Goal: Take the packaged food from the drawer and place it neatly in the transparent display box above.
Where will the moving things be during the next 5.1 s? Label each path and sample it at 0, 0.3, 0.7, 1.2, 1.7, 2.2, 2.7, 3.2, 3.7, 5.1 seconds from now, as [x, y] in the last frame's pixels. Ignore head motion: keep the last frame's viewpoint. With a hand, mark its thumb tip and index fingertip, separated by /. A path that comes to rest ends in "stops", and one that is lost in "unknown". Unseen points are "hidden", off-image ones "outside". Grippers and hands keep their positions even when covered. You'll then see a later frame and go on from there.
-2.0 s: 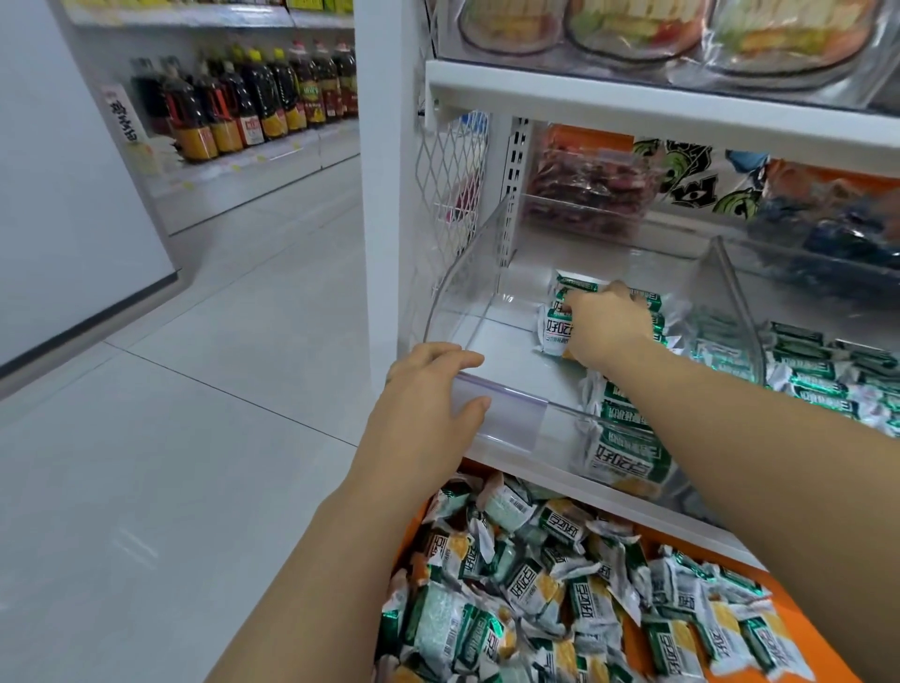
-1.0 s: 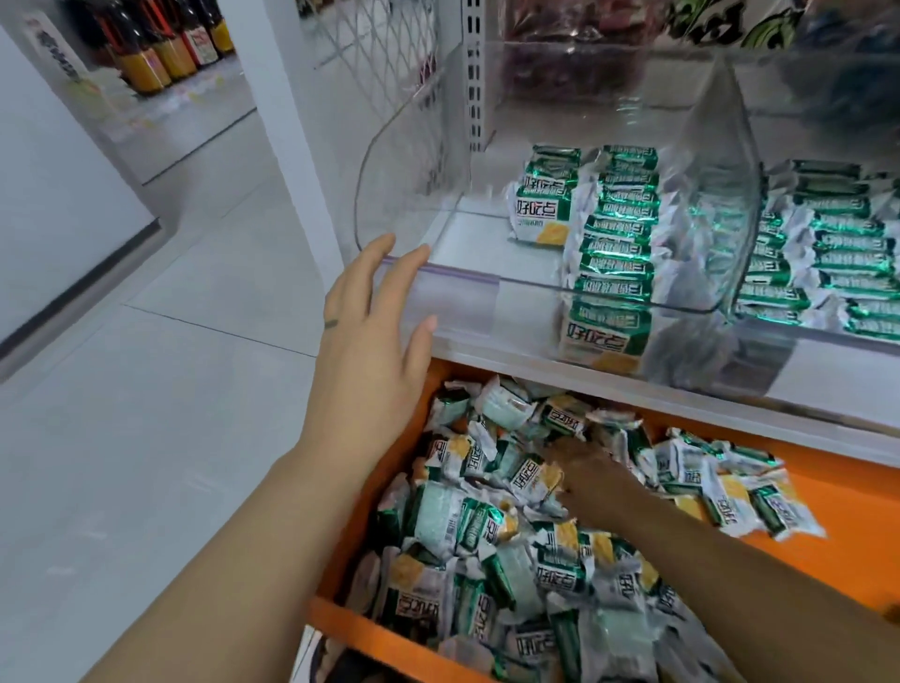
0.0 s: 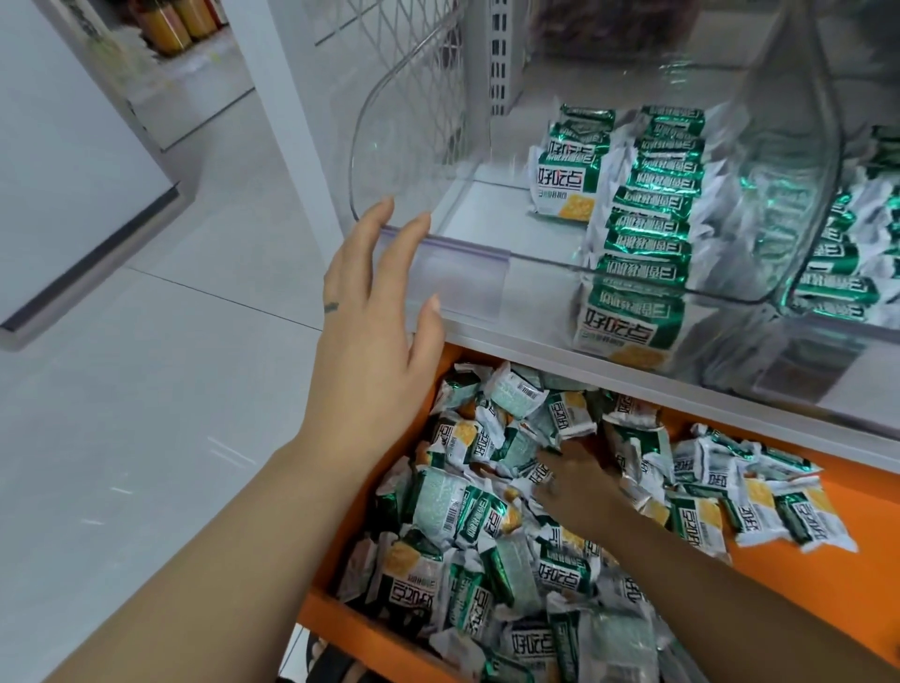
small stack of green-white biscuit packets: [539, 473] [539, 471] [533, 480] [569, 505] [663, 321] [551, 295] [478, 190] [534, 190] [543, 205] [556, 211]
left hand: [429, 294]/[420, 216] [428, 293]/[418, 214] [429, 293]/[421, 217] [469, 311]/[465, 217] [696, 420]/[601, 177] [573, 356]/[552, 215] [475, 271]/[457, 117] [420, 257]/[405, 169] [416, 259]/[411, 180] [495, 539]/[512, 497]
right hand: [540, 478]/[535, 453] [551, 479]/[533, 442] [535, 496]/[519, 431] [548, 534]/[527, 472] [591, 414]/[608, 273] unknown

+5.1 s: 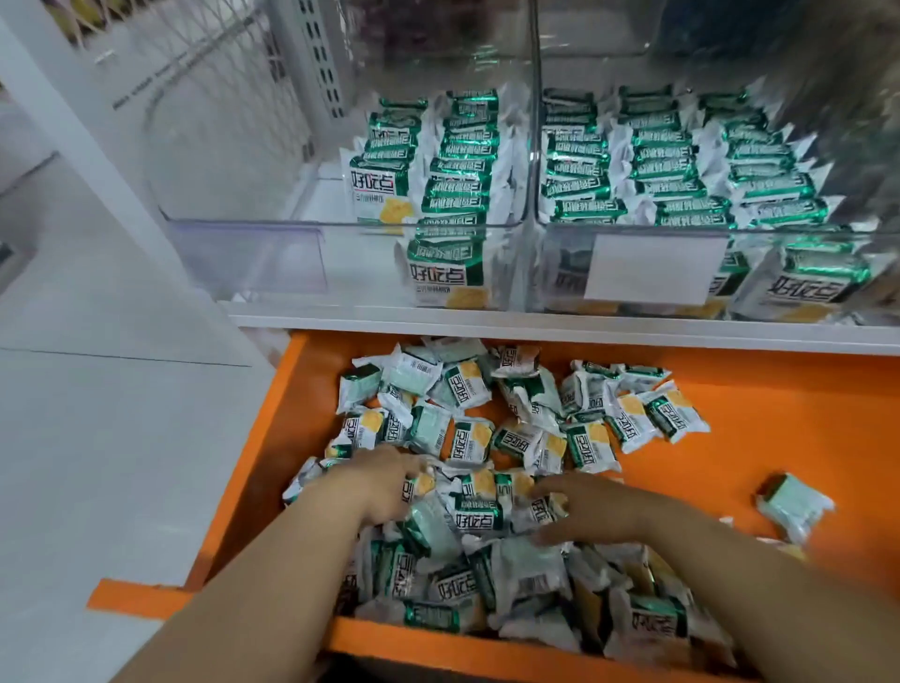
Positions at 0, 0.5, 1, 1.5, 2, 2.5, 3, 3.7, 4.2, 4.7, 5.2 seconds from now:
green-white biscuit packet: [530, 570] [526, 546] [555, 474] [778, 501] outside [867, 434] [834, 383] [613, 438] [502, 424] [514, 417] [587, 403]
green-white biscuit packet: [433, 527] [440, 536] [447, 551] [502, 491] [633, 375] [685, 399] [649, 377] [587, 395] [489, 391] [503, 382] [574, 376]
green-white biscuit packet: hidden hidden hidden hidden hidden hidden hidden hidden [542, 508] [620, 469] [736, 422]
left hand: [411, 507]/[424, 466] [434, 554]/[435, 497] [440, 566]/[442, 503] [516, 505]/[470, 481] [662, 327]/[603, 336] [817, 434]/[690, 435] [754, 451]/[681, 371] [640, 443]/[564, 353] [515, 429]/[466, 363] [531, 422]/[484, 353] [646, 414]/[563, 352]
right hand: [527, 532]/[519, 483] [520, 554]/[530, 518] [573, 476]/[551, 457] [775, 481]/[797, 491] outside [834, 414]/[835, 335] outside/[860, 294] [696, 457]/[687, 450] [544, 532]/[562, 524] [641, 444]/[648, 446] [833, 445]/[803, 420]

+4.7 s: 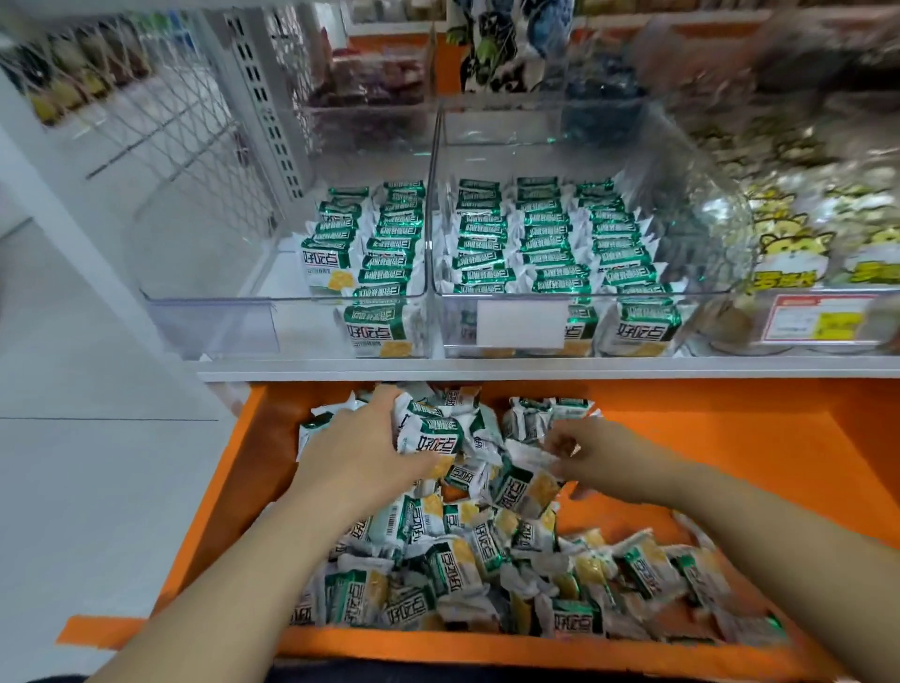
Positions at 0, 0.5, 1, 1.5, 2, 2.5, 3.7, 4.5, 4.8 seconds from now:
green-white biscuit packet: [432, 442] [480, 426] [507, 406] [533, 397] [337, 362] [247, 222] [294, 276] [301, 279] [301, 279]
green-white biscuit packet: [426, 415] [474, 406] [496, 387] [508, 371] [342, 318] [255, 195] [302, 259] stops
green-white biscuit packet: [526, 482] [568, 431] [561, 431] [562, 441] [348, 406] [232, 250] [294, 306] [303, 321] [303, 321]
left hand: [445, 445]/[409, 393] [517, 430]/[467, 388] [504, 429]/[504, 414] [588, 483]/[511, 334] [397, 445]/[291, 202] [176, 309]/[172, 260] [187, 323]/[185, 273] [206, 335]/[208, 283] [239, 357]/[221, 299]
right hand: [541, 460]/[546, 461] [619, 440]/[608, 425] [590, 448]/[579, 431] [560, 468]/[571, 390] [377, 446]/[303, 223] [249, 280]/[227, 154] [293, 315]/[318, 278] [275, 271]/[329, 258] [294, 360]/[316, 373]

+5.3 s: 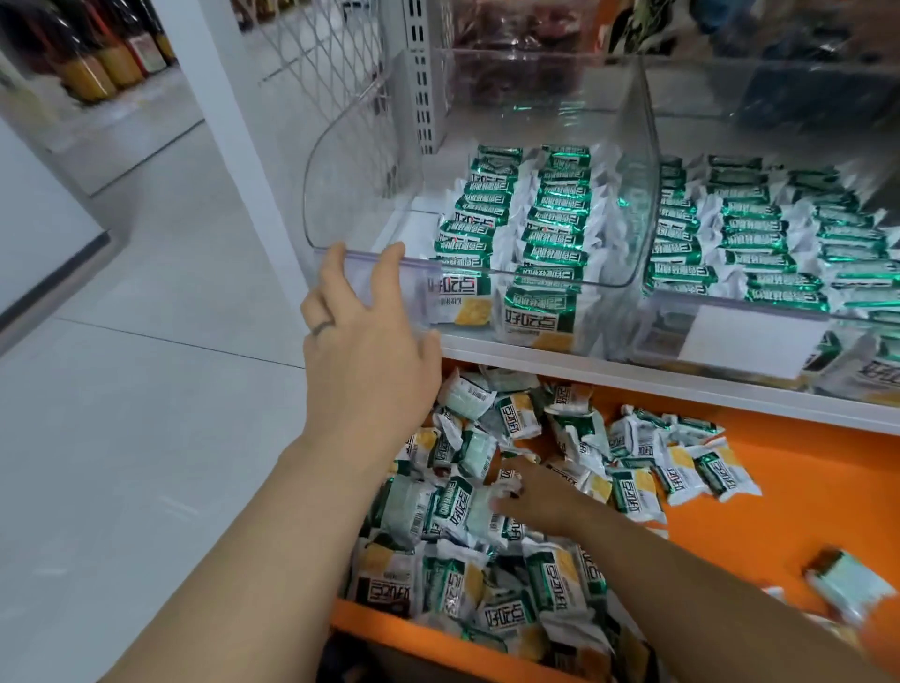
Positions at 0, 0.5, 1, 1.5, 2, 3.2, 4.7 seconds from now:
green-white biscuit packet: [503, 496] [520, 461] [471, 263] [456, 245] [458, 279] [451, 291] [459, 307]
left hand: [423, 325]/[392, 238] [504, 288]/[514, 212] [476, 267]/[483, 209] [366, 270]/[345, 204] [393, 275]/[372, 211] [397, 285]/[377, 222] [395, 297]/[385, 235]
right hand: [489, 499]/[497, 460] [534, 515]/[510, 447] [473, 294]/[479, 235] [456, 254]/[468, 226] [447, 257]/[454, 259] [454, 265]/[453, 269] [464, 236]/[456, 239]

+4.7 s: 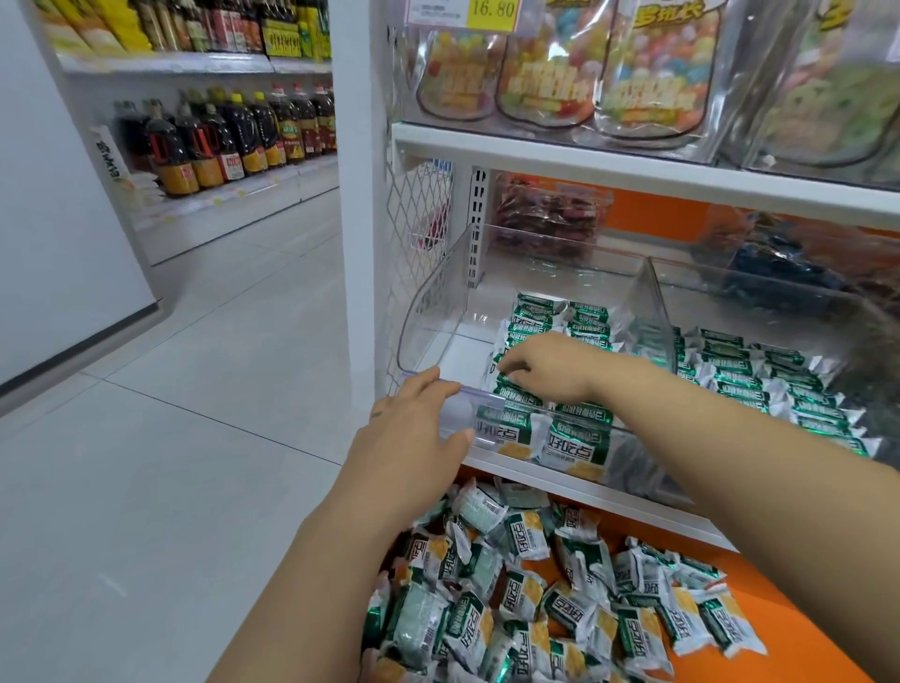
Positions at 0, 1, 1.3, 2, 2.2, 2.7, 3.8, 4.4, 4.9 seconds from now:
pair of green-white biscuit packets: hidden hidden [480, 631] [479, 629] [481, 627] [569, 608] [856, 628] [794, 598] [798, 640]
green-white biscuit packet: hidden hidden hidden outside outside [639, 680] outside outside outside
left hand: [468, 419]/[462, 367] [464, 448]/[470, 453] [474, 564]/[477, 555] [467, 625]/[459, 584] [474, 637]/[453, 583] [566, 611]/[556, 571] [812, 630]/[804, 562] [768, 601]/[726, 488] [753, 612]/[789, 623]
right hand: [512, 370]/[502, 369] [563, 442]/[542, 439] [582, 591]/[565, 575] outside outside outside/[651, 647] [859, 681]/[866, 625] [894, 625]/outside outside/[876, 576]

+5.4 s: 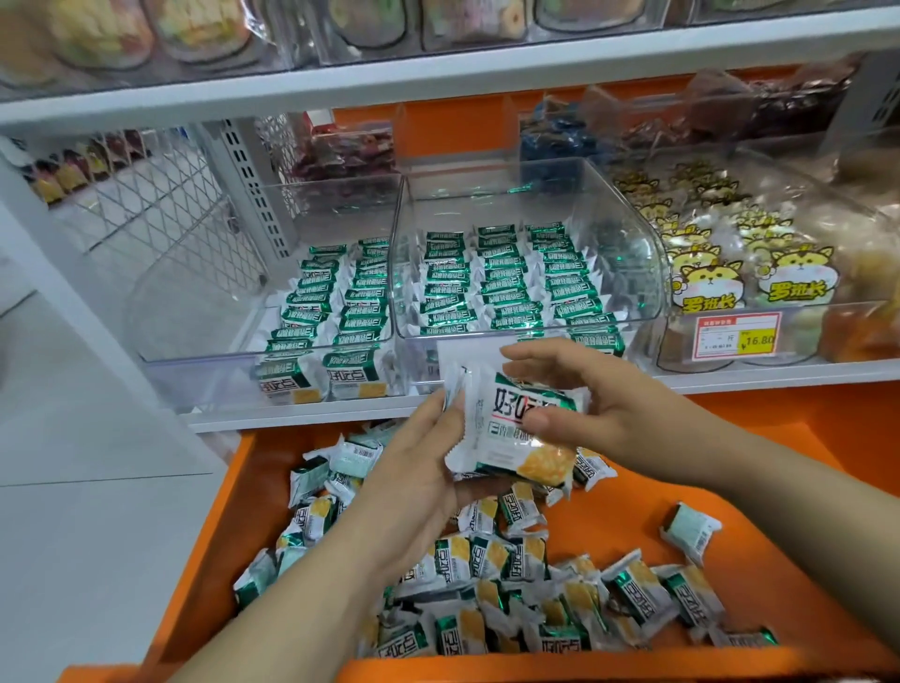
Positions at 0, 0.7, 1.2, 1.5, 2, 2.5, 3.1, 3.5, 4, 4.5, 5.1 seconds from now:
pair of green-white biscuit packets: [485, 430] [218, 284] [239, 207] [264, 224] [281, 261] stops
green-white biscuit packet: [522, 430] [235, 315] [229, 230] [260, 245] [281, 280] [285, 288] [276, 289] stops
green-white biscuit packet: hidden hidden hidden hidden hidden hidden hidden hidden [330, 567] [327, 568] [335, 524]
green-white biscuit packet: hidden hidden hidden hidden hidden hidden hidden hidden [403, 559] [405, 561] [393, 494]
left hand: [468, 396]/[501, 390] [224, 354]/[221, 260] [147, 276]/[160, 231] [154, 289]/[164, 235] [164, 293]/[181, 249] [165, 297]/[181, 249] [165, 291]/[182, 247] [191, 372]/[201, 340] [314, 520]/[336, 494] [306, 577]/[337, 537] [329, 532]/[354, 514]
right hand: [524, 421]/[489, 347] [234, 351]/[198, 252] [224, 257]/[235, 186] [250, 270]/[262, 203] [280, 297]/[270, 239] [289, 280]/[273, 261] [281, 278]/[257, 269] [271, 345]/[258, 346] [441, 498]/[424, 490] [418, 568]/[401, 517] [406, 502]/[412, 490]

